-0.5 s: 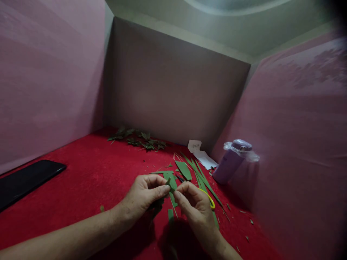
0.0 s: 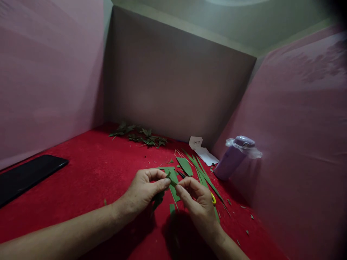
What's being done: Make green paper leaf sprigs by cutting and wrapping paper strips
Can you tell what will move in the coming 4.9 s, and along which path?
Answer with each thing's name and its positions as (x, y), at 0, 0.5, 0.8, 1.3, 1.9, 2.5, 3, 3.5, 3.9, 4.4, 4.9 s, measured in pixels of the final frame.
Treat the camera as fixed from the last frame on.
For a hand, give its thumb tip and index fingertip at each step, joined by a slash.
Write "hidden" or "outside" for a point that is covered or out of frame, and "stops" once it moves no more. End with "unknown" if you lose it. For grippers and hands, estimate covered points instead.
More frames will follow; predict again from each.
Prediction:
green paper leaf sprig: (164, 187) (160, 182) (158, 181) (153, 172) (152, 170) (152, 170) (149, 166) (146, 163) (136, 149) (139, 155) (142, 159)
scissors with red and yellow handles: (195, 186) (193, 187) (194, 185) (191, 178) (186, 188) (192, 176) (200, 182) (193, 173) (197, 175) stops
left hand: (174, 180)/(168, 185) (169, 173)/(164, 177) (169, 171)/(164, 177) (162, 163)/(158, 168) (159, 162)/(156, 166) (160, 162)/(153, 167) (157, 157)/(153, 163) (154, 153)/(150, 158) (141, 140)/(137, 142) (144, 144)/(141, 147) (148, 148)/(146, 153)
right hand: (178, 186)/(179, 194) (204, 190)/(203, 190) (204, 199)/(198, 187) (188, 193)/(186, 179) (188, 211)/(180, 187) (193, 198)/(185, 182) (202, 189)/(200, 182) (195, 181)/(191, 185) (186, 174)/(183, 178) (188, 160)/(189, 157) (190, 158)/(191, 155)

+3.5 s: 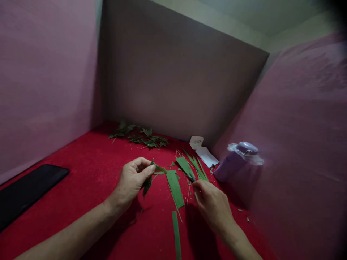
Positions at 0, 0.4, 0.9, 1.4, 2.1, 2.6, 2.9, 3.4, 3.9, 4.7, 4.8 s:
green paper leaf sprig: (150, 177) (138, 163) (142, 168) (145, 171) (152, 184) (156, 187) stops
left hand: (157, 166)/(153, 171) (143, 153)/(139, 154) (147, 156)/(144, 158) (151, 160)/(148, 164) (158, 171)/(155, 176) (161, 176)/(158, 180) stops
right hand: (196, 189)/(192, 192) (188, 180)/(184, 184) (189, 162)/(190, 158) (190, 159)/(191, 156) (174, 197)/(171, 200) (173, 199)/(172, 199) (175, 198)/(173, 197) (171, 200)/(170, 200) stops

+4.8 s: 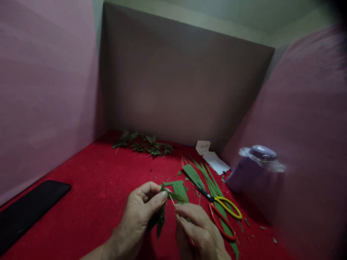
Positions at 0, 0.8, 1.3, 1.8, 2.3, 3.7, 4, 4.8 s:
thin wooden toothpick: (174, 204) (174, 204) (173, 204) (173, 207) (174, 207) stops
left hand: (169, 192)/(164, 199) (169, 193)/(163, 200) (169, 194)/(164, 200) (169, 197)/(166, 201) (170, 198)/(167, 202) (171, 201)/(170, 204) (171, 200)/(169, 202) (170, 200)/(166, 204)
right hand: (180, 223)/(177, 224) (180, 223)/(178, 228) (179, 224)/(177, 224) (178, 220)/(174, 230) (178, 218)/(174, 229) (179, 221)/(175, 229) (178, 222)/(176, 230) (180, 218)/(172, 229)

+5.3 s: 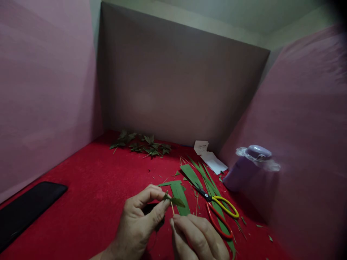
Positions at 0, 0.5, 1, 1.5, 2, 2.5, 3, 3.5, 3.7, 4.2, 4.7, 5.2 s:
scissors with red and yellow handles: (211, 201) (211, 201) (211, 201) (211, 201) (211, 201) (211, 201) (211, 201) (211, 201) (211, 201) (212, 201) (215, 202) (215, 237)
thin wooden toothpick: (173, 209) (173, 209) (175, 209) (195, 188) hidden hidden hidden hidden hidden hidden hidden hidden
left hand: (170, 202)/(168, 208) (169, 204)/(168, 209) (170, 202)/(169, 209) (165, 194)/(163, 199) (166, 192)/(163, 198) (168, 191)/(167, 199) (171, 196)/(167, 202) (170, 196)/(167, 202) (170, 195)/(167, 203) (171, 196)/(167, 203) (169, 193)/(166, 200) (170, 198)/(167, 204)
right hand: (175, 221)/(172, 229) (177, 221)/(174, 228) (178, 222)/(175, 226) (199, 196)/(196, 197) (186, 197)/(181, 201) (186, 198)/(174, 198) (179, 198)/(178, 211) (179, 199)/(176, 212) (192, 191)/(181, 202) (227, 217)/(221, 213) (234, 223)/(225, 209) outside/(209, 230)

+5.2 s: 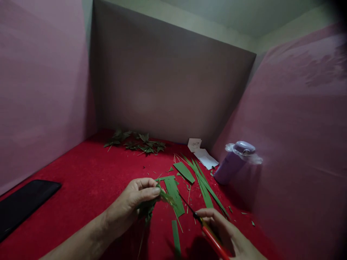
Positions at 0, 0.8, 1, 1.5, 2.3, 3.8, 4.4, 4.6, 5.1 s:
scissors with red and yellow handles: (202, 223) (198, 235) (198, 235) (198, 236) (198, 235) hidden (198, 235) stops
right hand: outside/(198, 218) outside/(193, 238) stops

